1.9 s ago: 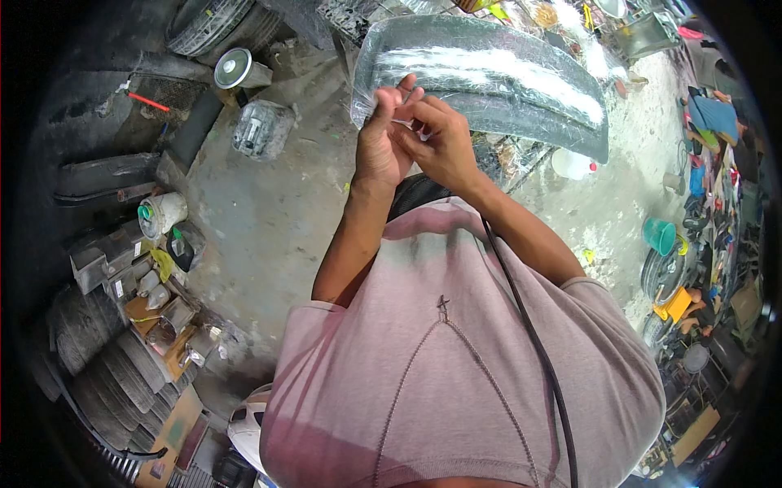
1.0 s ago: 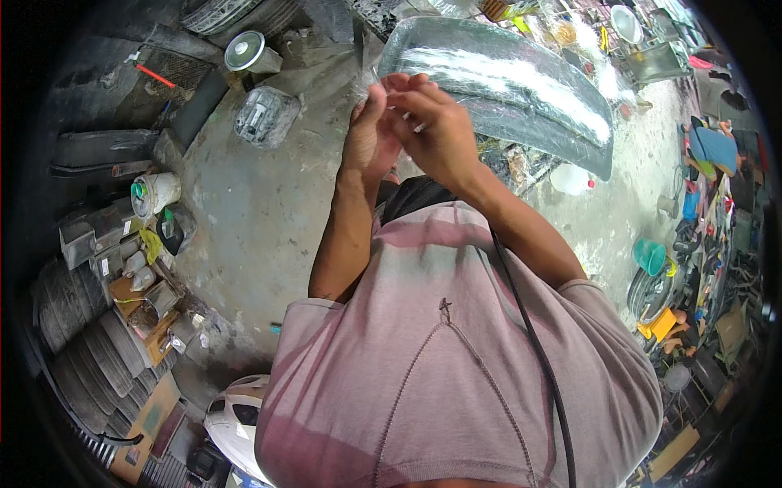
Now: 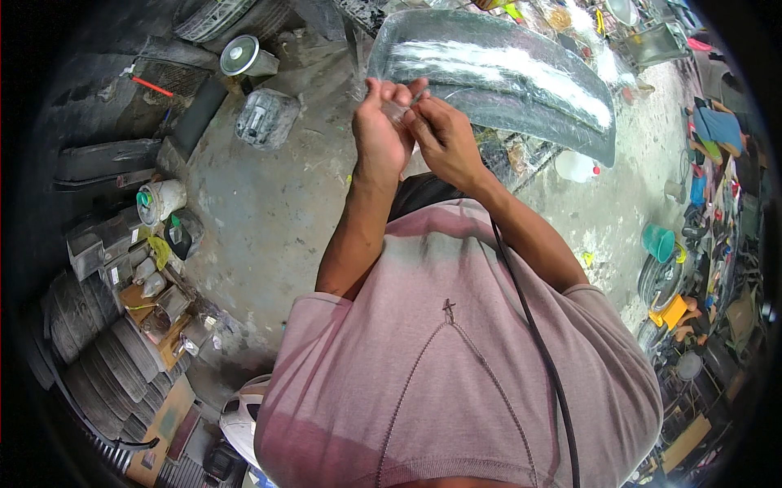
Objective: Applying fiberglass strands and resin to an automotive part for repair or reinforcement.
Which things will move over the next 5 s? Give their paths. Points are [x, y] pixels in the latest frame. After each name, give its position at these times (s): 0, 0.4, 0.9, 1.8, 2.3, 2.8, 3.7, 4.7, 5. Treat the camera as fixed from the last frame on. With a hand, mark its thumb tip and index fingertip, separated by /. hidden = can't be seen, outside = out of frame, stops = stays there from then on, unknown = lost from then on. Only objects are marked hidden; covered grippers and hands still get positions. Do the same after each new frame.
small tuft of white fiberglass strands: [398, 110] [394, 78] [376, 103] [417, 99] [485, 94] [492, 85] hidden hidden hidden
left hand: [367, 79]/[385, 93] [360, 74]/[397, 74] [322, 88]/[378, 106] [401, 88]/[422, 82] [481, 97]/[464, 79] [487, 92]/[488, 80] [324, 309]/[303, 301] [379, 278]/[366, 271] [394, 335]/[388, 330]
right hand: [410, 120]/[412, 114] [413, 85]/[407, 89] [396, 112]/[403, 99] [435, 110]/[436, 119] [505, 102]/[505, 102] [499, 77]/[505, 76] [546, 124]/[545, 109] [611, 236]/[617, 228] [611, 92]/[616, 77]

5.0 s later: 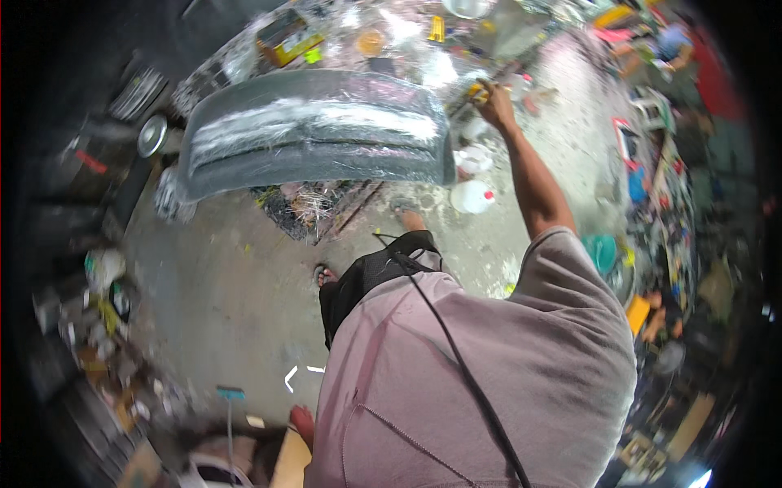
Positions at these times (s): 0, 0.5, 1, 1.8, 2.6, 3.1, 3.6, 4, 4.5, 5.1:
large clump of white fiberglass strands: [434, 71] [434, 71] [465, 29] [462, 44] [477, 66] [487, 95] [457, 76] [480, 79] [463, 105] [473, 77]
left hand: [288, 388]/[284, 383] [307, 391]/[295, 387] [477, 36]/[461, 8] [449, 34]/[439, 30] [491, 65]/[478, 64] [491, 60]/[484, 57] [441, 30]/[424, 32] [480, 51]/[484, 54] [455, 80]/[464, 80] [472, 74]/[476, 68]
right hand: [473, 100]/[479, 81] [449, 71]/[451, 60] [485, 35]/[486, 26] [488, 33]/[482, 29] [489, 59]/[496, 55] [502, 64]/[493, 64] [551, 82]/[543, 80] [488, 65]/[490, 57] [494, 102]/[486, 102] [493, 83]/[498, 75]

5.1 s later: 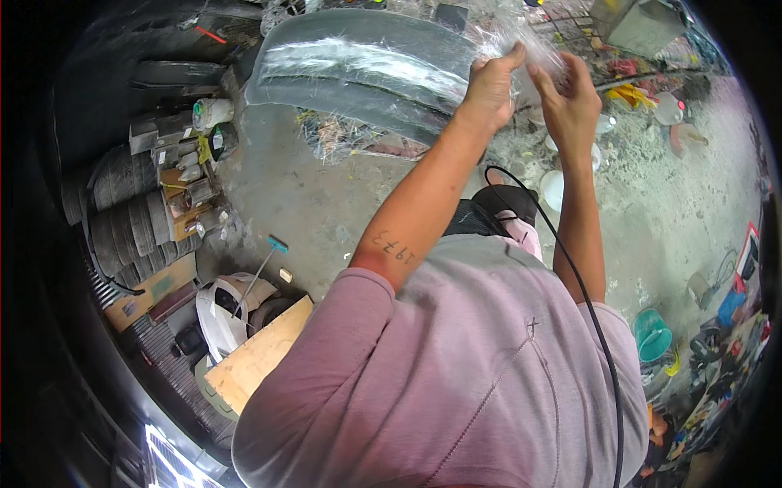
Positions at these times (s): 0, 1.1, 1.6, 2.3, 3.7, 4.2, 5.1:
large clump of white fiberglass strands: [523, 51] [502, 73] [462, 89] [508, 73] [471, 56] [529, 82] [493, 94]
left hand: [517, 47]/[530, 41] [481, 51]/[503, 45] [449, 65]/[461, 63] [480, 37]/[523, 39] [462, 26]/[483, 32] [511, 62]/[540, 61] [477, 43]/[504, 54]
right hand: [537, 66]/[559, 58] [522, 77]/[534, 78] [478, 103]/[481, 113] [522, 82]/[538, 77] [531, 115]/[529, 132] [531, 91]/[540, 95] [551, 93]/[542, 104]

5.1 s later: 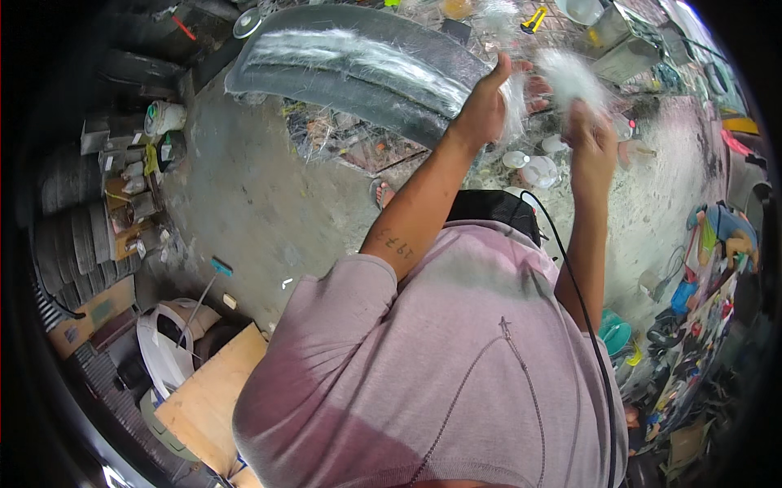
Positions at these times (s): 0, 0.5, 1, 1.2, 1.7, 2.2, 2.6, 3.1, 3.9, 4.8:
large clump of white fiberglass strands: [513, 100] [510, 94] [515, 93] [522, 88] [523, 74] [527, 82] [516, 88] [500, 59] [519, 91] [504, 74]
left hand: [503, 55]/[522, 69] [475, 40]/[490, 54] [503, 63]/[503, 61] [505, 37]/[530, 52] [500, 37]/[511, 41] [491, 39]/[527, 45] [499, 55]/[512, 55] [491, 33]/[503, 31] [491, 43]/[500, 44] [459, 35]/[507, 46]
right hand: [571, 104]/[557, 113] [547, 124]/[539, 131] [545, 126]/[544, 142] [575, 102]/[564, 116] [525, 101]/[519, 112] [537, 81]/[547, 68] [530, 98]/[527, 103] [587, 125]/[573, 128] [537, 114]/[535, 126] [558, 78]/[547, 95]

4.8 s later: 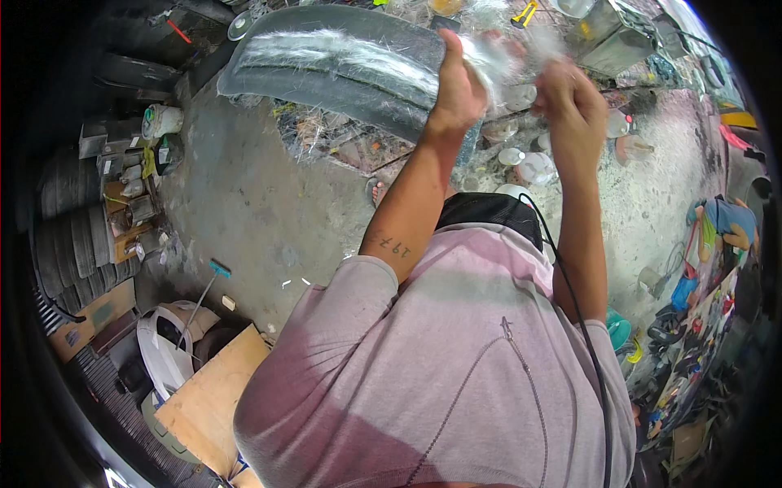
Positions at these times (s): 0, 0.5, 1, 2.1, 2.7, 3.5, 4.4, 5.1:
large clump of white fiberglass strands: [489, 67] [505, 79] [517, 79] [532, 74] [527, 105] [514, 96] [515, 108] [510, 94]
left hand: [443, 29]/[493, 39] [479, 42]/[496, 43] [482, 45]/[524, 57] [487, 33]/[525, 49] [507, 55]/[515, 62] [510, 64]/[521, 75] [493, 65]/[500, 76] [489, 58]/[508, 76]
right hand: [542, 68]/[533, 86] [507, 89]/[510, 104] [529, 93]/[538, 104] [541, 88]/[537, 95] [537, 118]/[531, 125] [522, 108]/[518, 114] [522, 121]/[522, 127] [520, 102]/[523, 111]

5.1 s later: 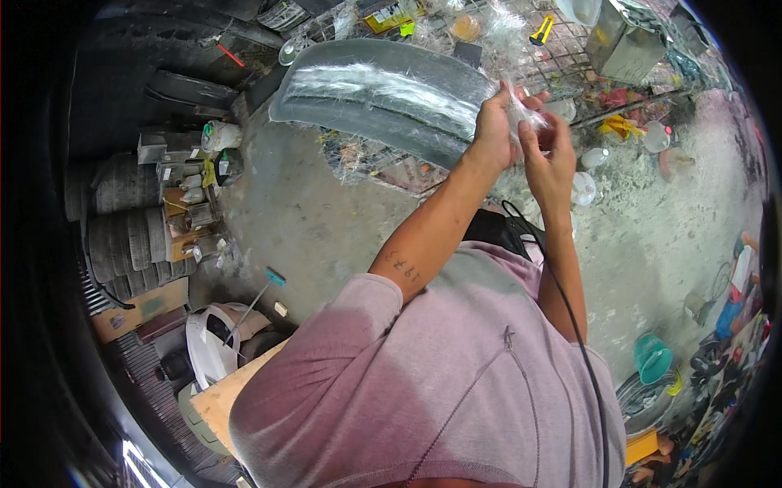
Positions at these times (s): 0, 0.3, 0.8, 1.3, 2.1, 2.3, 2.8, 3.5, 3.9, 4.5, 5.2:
large clump of white fiberglass strands: [522, 115] [469, 122] [358, 116] [324, 131] [325, 138] [311, 145] [272, 180] [281, 166] [273, 173] [276, 187] [271, 208]
left hand: [501, 81]/[519, 97] [456, 97]/[460, 103] [329, 99]/[352, 97] [305, 111]/[312, 113] [334, 134]/[339, 132] [314, 130]/[323, 127] [260, 161]/[266, 159] [271, 146]/[277, 145] [266, 155]/[272, 153] [269, 169]/[274, 168] [265, 193]/[268, 193]
right hand: [529, 122]/[536, 130] [478, 131]/[481, 138] [371, 120]/[387, 135] [341, 141]/[352, 155] [346, 140]/[355, 142] [364, 124]/[372, 128] [362, 99]/[369, 98] [407, 66]/[416, 73] [447, 107]/[455, 113] [370, 90]/[378, 92] [332, 82]/[337, 80]

